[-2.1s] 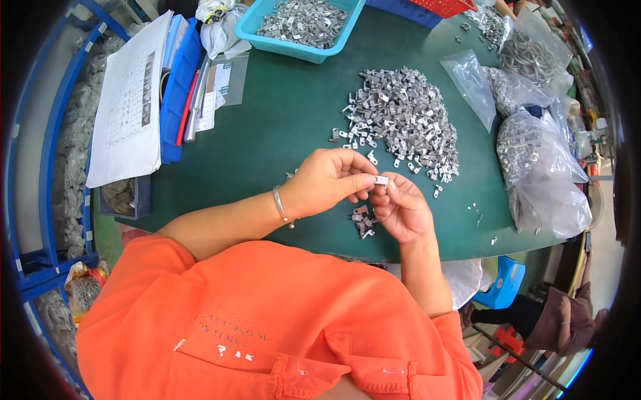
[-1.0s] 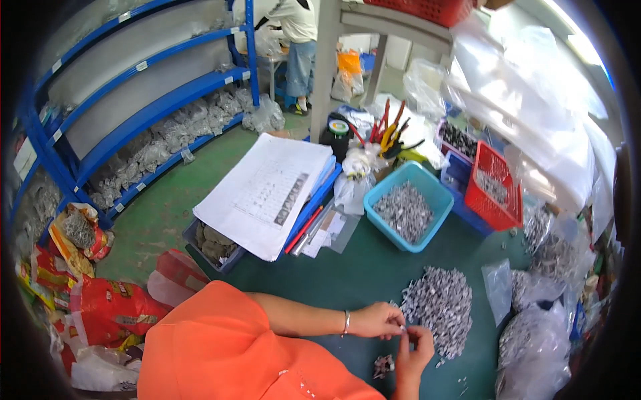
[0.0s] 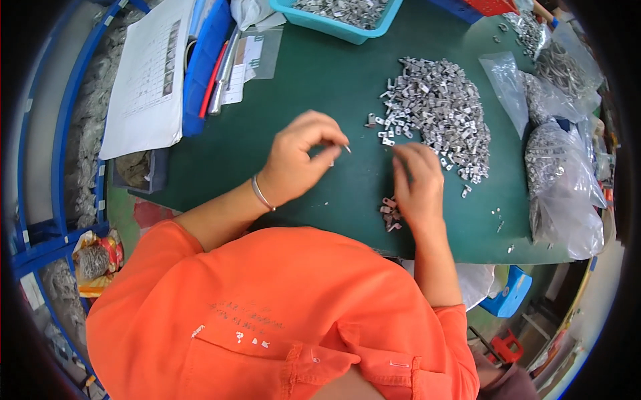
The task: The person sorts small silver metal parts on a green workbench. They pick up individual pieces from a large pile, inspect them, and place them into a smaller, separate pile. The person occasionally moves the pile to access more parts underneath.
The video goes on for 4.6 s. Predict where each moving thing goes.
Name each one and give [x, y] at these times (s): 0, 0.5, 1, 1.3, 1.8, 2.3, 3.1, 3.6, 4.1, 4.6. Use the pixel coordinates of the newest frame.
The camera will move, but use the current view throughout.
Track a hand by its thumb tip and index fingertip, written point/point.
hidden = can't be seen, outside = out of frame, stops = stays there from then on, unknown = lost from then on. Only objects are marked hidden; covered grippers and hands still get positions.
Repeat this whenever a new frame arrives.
small silver metal bracket: [388, 142] [384, 164] [335, 152] hidden hidden hidden hidden hidden hidden hidden
small silver metal bracket: [386, 134] [386, 134] [386, 135] [391, 151] [400, 179] hidden hidden hidden hidden hidden
small silver metal bracket: [371, 120] [371, 120] [371, 120] [371, 120] [371, 120] [366, 127] [360, 139] hidden hidden hidden
small silver metal bracket: hidden hidden hidden hidden hidden [387, 139] [379, 153] [375, 166] [332, 162] hidden
small silver metal bracket: hidden hidden hidden hidden hidden hidden hidden hidden [413, 138] [410, 173]
left hand: [335, 147]/[341, 141] [337, 164]/[339, 149] [326, 158]/[331, 152] [321, 154]/[326, 151] [354, 151]/[359, 145] [364, 128]/[369, 121] [354, 127]/[361, 131] [360, 154]/[363, 153] [329, 162]/[333, 160] [401, 174]/[405, 170]
right hand: [399, 161]/[399, 151] [392, 169]/[398, 167] [398, 146]/[396, 136] [397, 154]/[391, 148] [406, 190]/[405, 184] [393, 141]/[393, 137] [381, 165]/[385, 158] [383, 170]/[386, 161] [415, 141]/[417, 140] [412, 180]/[410, 180]

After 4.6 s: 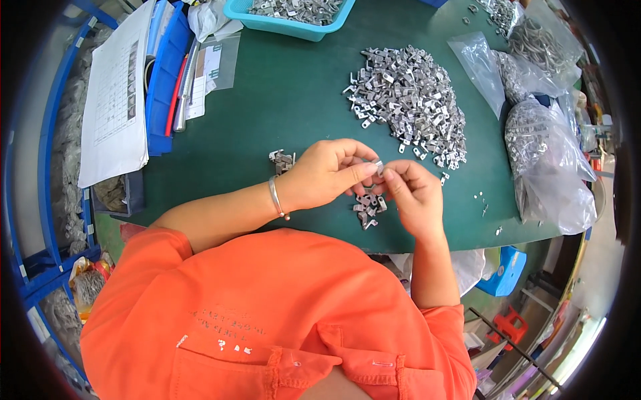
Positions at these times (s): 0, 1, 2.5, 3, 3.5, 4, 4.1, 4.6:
small silver metal bracket: hidden hidden [367, 163] [361, 172] [345, 194] hidden hidden hidden
small silver metal bracket: hidden hidden hidden hidden hidden [360, 154] [362, 162] [351, 203]
left hand: [369, 170]/[374, 164] [338, 157]/[345, 150] [356, 174]/[356, 161] [351, 175]/[355, 167] [335, 192]/[339, 189] [340, 167]/[346, 156] [347, 163]/[354, 160] [342, 200]/[346, 195]
right hand: [383, 174]/[380, 174] [388, 149]/[384, 145] [372, 160]/[372, 150] [369, 174]/[367, 166] [372, 174]/[367, 169] [372, 149]/[363, 144] [375, 157]/[366, 151] [384, 149]/[380, 144]

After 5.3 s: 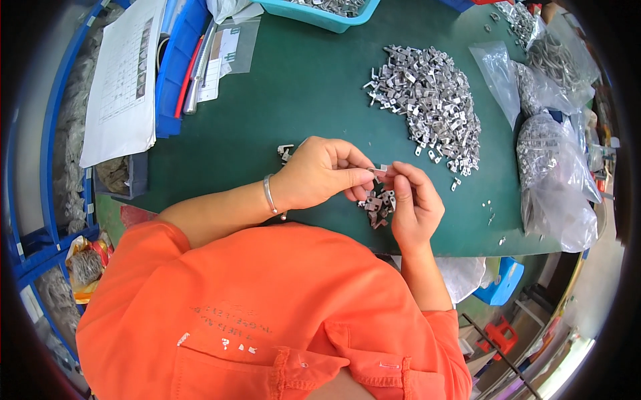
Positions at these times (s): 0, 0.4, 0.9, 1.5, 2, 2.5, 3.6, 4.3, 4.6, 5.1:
small silver metal bracket: [379, 171] [369, 191] hidden hidden hidden hidden hidden hidden hidden hidden
small silver metal bracket: hidden hidden hidden [434, 156] [426, 175] hidden hidden hidden hidden hidden
small silver metal bracket: hidden hidden hidden hidden hidden hidden hidden [419, 179] [393, 192] hidden
left hand: [367, 173]/[371, 172] [357, 195]/[370, 184] [356, 186]/[366, 178] [371, 196]/[377, 194] [378, 187]/[384, 178] [370, 196]/[375, 197] [377, 201]/[380, 199] [386, 187]/[393, 177] [387, 194]/[392, 184] [374, 184]/[380, 182]
right hand: [388, 178]/[392, 167] [388, 197]/[390, 192] [417, 166]/[415, 167] [410, 188]/[410, 185] [438, 177]/[428, 173] [423, 177]/[426, 173] [433, 143]/[437, 140] [431, 177]/[428, 170] [410, 194]/[411, 191] [419, 168]/[426, 164]

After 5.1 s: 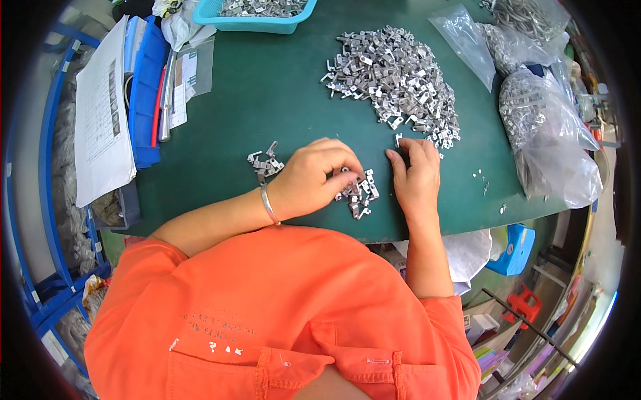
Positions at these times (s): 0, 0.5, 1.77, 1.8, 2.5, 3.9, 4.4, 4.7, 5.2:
small silver metal bracket: [399, 140] [392, 154] hidden hidden hidden hidden hidden hidden hidden
small silver metal bracket: hidden hidden hidden hidden hidden [382, 113] [383, 165] [358, 169] hidden
small silver metal bracket: hidden hidden hidden hidden hidden hidden [372, 112] [372, 112] [378, 140]
left hand: [350, 175]/[355, 172] [352, 170]/[356, 157] [344, 170]/[341, 165] [337, 163]/[333, 158] [344, 162]/[349, 143] [348, 178]/[352, 173] [369, 174]/[372, 155] [353, 173]/[356, 167] [351, 172]/[356, 159]
right hand: [397, 150]/[403, 145] [396, 161]/[390, 157] [388, 145]/[385, 139] [391, 132]/[389, 127] [388, 149]/[383, 148] [384, 124]/[389, 121] [391, 164]/[404, 156] [387, 145]/[387, 138] [382, 145]/[390, 132]

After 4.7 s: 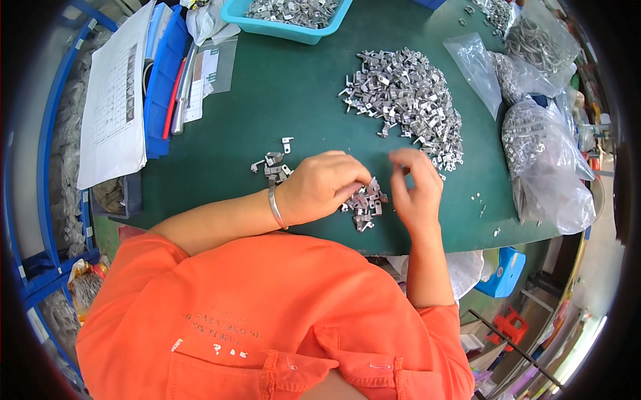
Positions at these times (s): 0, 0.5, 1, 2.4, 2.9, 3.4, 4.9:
small silver metal bracket: [385, 130] [389, 158] [348, 164] hidden hidden hidden hidden
left hand: [361, 187]/[365, 181] [360, 185]/[366, 174] [336, 166]/[339, 157] [351, 191]/[357, 182] [372, 175]/[378, 165] [281, 151]/[280, 149] [355, 187]/[361, 178]
right hand: [395, 163]/[396, 157] [391, 163]/[399, 151] [400, 142]/[399, 135] [409, 150]/[403, 138] [412, 163]/[403, 161] [420, 145]/[427, 141] [390, 194]/[387, 190]

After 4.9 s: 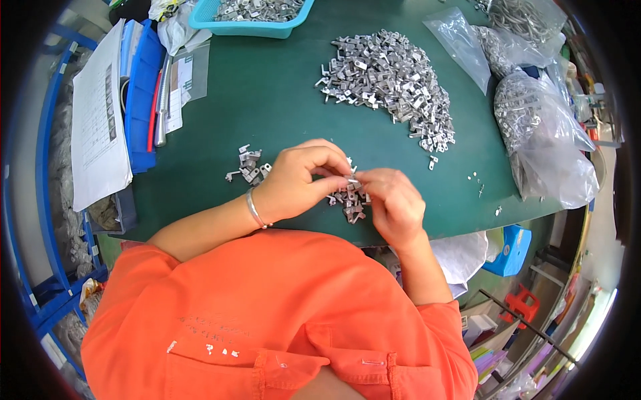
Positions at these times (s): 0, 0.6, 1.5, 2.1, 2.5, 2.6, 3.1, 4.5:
small silver metal bracket: hidden hidden [393, 186] [394, 185] [377, 183] stops
small silver metal bracket: hidden hidden hidden [433, 162] [431, 163] [423, 164] [386, 196] hidden
left hand: [340, 179]/[345, 169] [280, 157]/[284, 144] [345, 190]/[351, 184] [352, 181]/[356, 175] [344, 182]/[348, 178] [342, 177]/[348, 172] [370, 197]/[374, 186] [351, 194]/[359, 189]
right hand: [378, 182]/[374, 178] [415, 145]/[413, 136] [407, 136]/[411, 136] [398, 185]/[403, 177] [429, 163]/[436, 157] [421, 166]/[423, 158] [386, 195]/[389, 187] [425, 146]/[430, 144]

